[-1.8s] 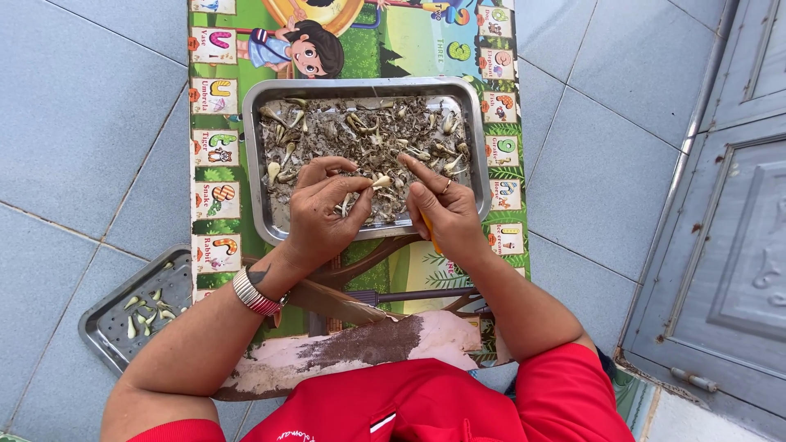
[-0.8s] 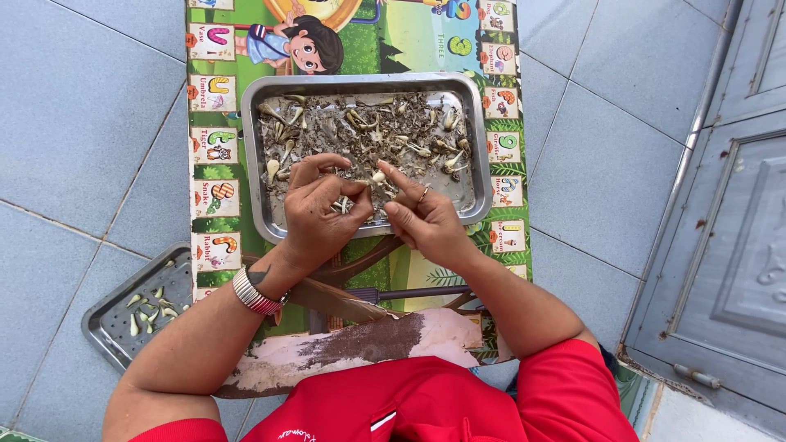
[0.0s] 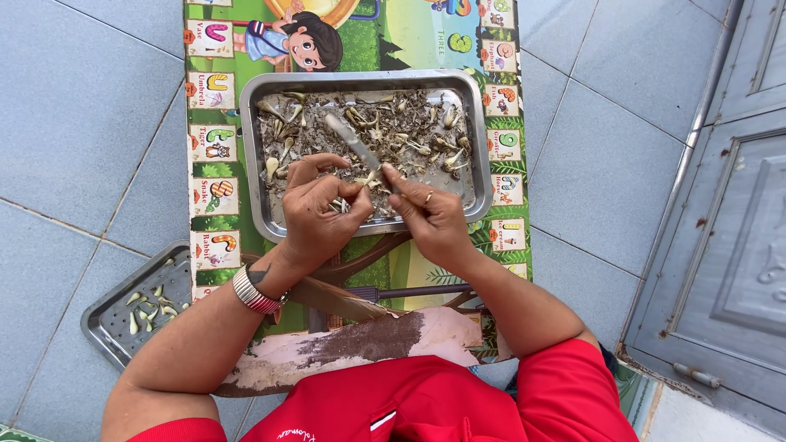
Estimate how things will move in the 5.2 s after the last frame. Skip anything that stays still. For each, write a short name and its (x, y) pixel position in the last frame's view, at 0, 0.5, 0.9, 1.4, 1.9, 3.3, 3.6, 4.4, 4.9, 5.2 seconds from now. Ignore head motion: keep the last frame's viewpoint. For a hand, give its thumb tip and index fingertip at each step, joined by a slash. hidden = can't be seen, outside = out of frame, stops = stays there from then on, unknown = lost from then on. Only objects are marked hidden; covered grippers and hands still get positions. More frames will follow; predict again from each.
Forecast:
orange-handled knife: (382, 173) (414, 154) (412, 165) (397, 182) (382, 181) (391, 187) (392, 187) (380, 190) (386, 187) (391, 186)
right hand: (387, 198)/(382, 168) (416, 183)/(411, 150) (415, 184)/(407, 151) (401, 197)/(397, 154) (392, 204)/(387, 167) (399, 200)/(391, 160) (400, 199)/(390, 162) (389, 207)/(385, 166) (392, 206)/(385, 168) (396, 197)/(387, 162)

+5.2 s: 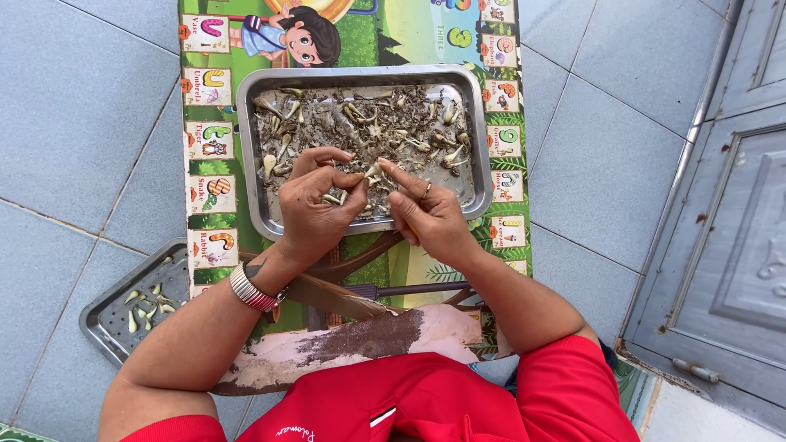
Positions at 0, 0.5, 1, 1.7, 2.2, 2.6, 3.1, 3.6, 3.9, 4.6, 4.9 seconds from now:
orange-handled knife: (391, 183) (411, 165) (398, 186) (400, 183) (397, 182) (398, 183) (409, 169) (398, 186) (406, 177) (400, 182) (387, 187)
right hand: (396, 195)/(386, 159) (414, 178)/(404, 148) (402, 193)/(391, 158) (408, 191)/(397, 156) (405, 191)/(392, 163) (407, 190)/(395, 161) (414, 185)/(403, 152) (402, 195)/(392, 160) (409, 188)/(398, 155) (406, 189)/(392, 162) (394, 201)/(390, 157)

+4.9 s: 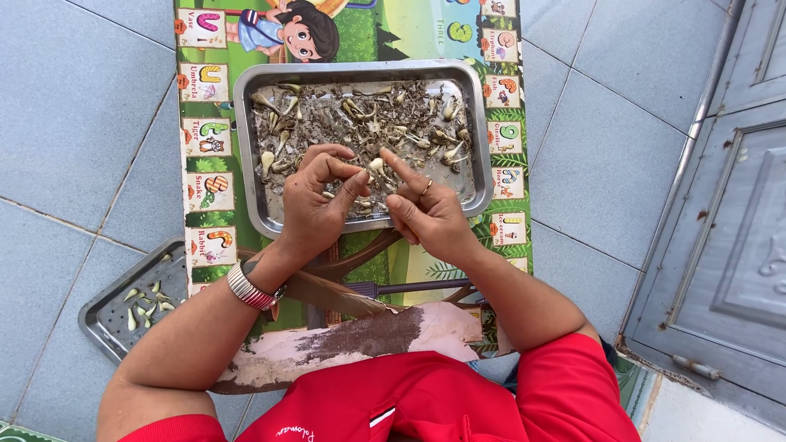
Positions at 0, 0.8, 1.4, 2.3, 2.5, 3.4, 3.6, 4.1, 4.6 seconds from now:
orange-handled knife: (386, 183) (388, 181) (408, 169) (395, 185) (393, 185) (401, 167) (389, 186) stops
right hand: (393, 198)/(388, 153) (394, 196)/(384, 160) (413, 181)/(401, 148) (398, 194)/(387, 158) (398, 194)/(384, 162) (409, 184)/(395, 151) (396, 197)/(385, 163) stops

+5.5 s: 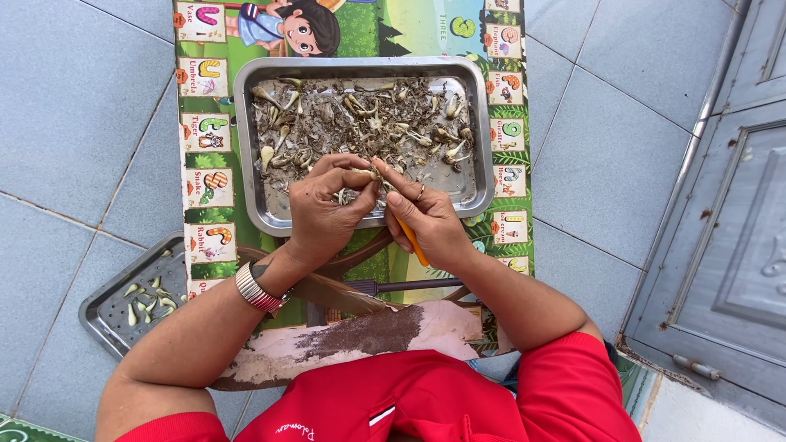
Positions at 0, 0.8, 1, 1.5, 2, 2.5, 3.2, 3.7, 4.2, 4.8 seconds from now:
orange-handled knife: (383, 188) (399, 181) (401, 181) (390, 181) stops
right hand: (391, 194)/(376, 164) (405, 188)/(390, 160) (407, 189)/(391, 155) (397, 195)/(382, 164) (396, 193)/(382, 161) (404, 186)/(387, 159) (402, 191)/(387, 158) (400, 192)/(385, 160) (397, 194)/(383, 166) (399, 193)/(387, 169)

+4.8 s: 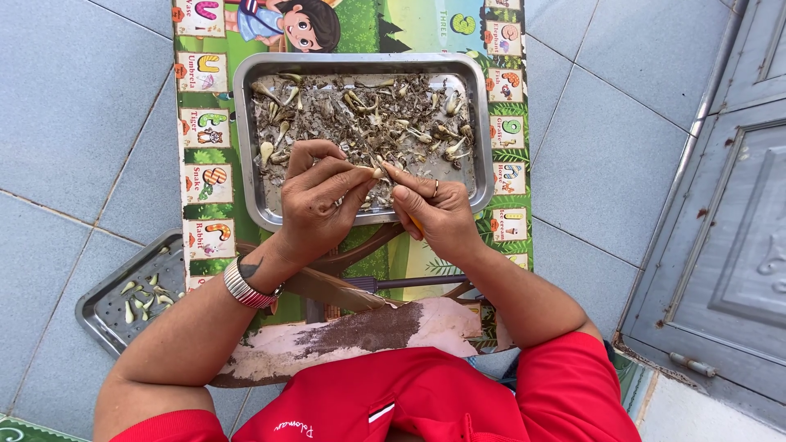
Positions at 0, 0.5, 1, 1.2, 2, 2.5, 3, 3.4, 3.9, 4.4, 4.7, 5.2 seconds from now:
orange-handled knife: (392, 179) (416, 155) (400, 181) (390, 182) (383, 181) (389, 186) (395, 181) (402, 171) (392, 184) (380, 184) (392, 180) (395, 183)
left hand: (373, 172)/(374, 174) (376, 175)/(376, 174) (368, 168)/(366, 165) (370, 172)/(369, 168) (368, 170)/(367, 173) (368, 172)/(371, 171) (367, 175)/(370, 174) (365, 170)/(368, 167) (358, 165)/(368, 179) (363, 171)/(368, 194) stops
right hand: (399, 191)/(388, 166) (426, 159)/(406, 145) (405, 194)/(391, 154) (400, 198)/(388, 156) (396, 201)/(380, 165) (397, 197)/(381, 165) (402, 194)/(386, 168) (414, 177)/(397, 152) (399, 201)/(387, 155) (393, 201)/(381, 165) (402, 190)/(387, 161) (402, 196)/(384, 162)

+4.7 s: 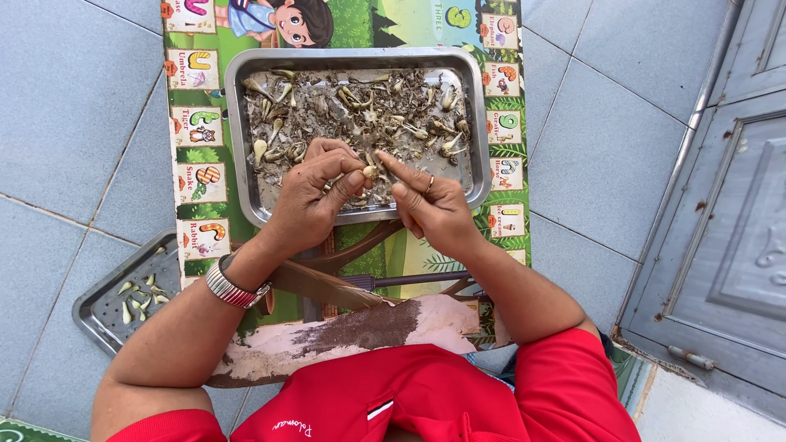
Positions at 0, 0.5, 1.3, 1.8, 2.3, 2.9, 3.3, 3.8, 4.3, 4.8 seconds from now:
left hand: (362, 168)/(367, 188) (358, 167)/(365, 187) (359, 167)/(368, 181) (360, 166)/(368, 180) (356, 164)/(366, 181) (361, 170)/(369, 187) (358, 164)/(361, 184) (358, 163)/(362, 174) (360, 162)/(360, 164) (360, 162)/(360, 164)

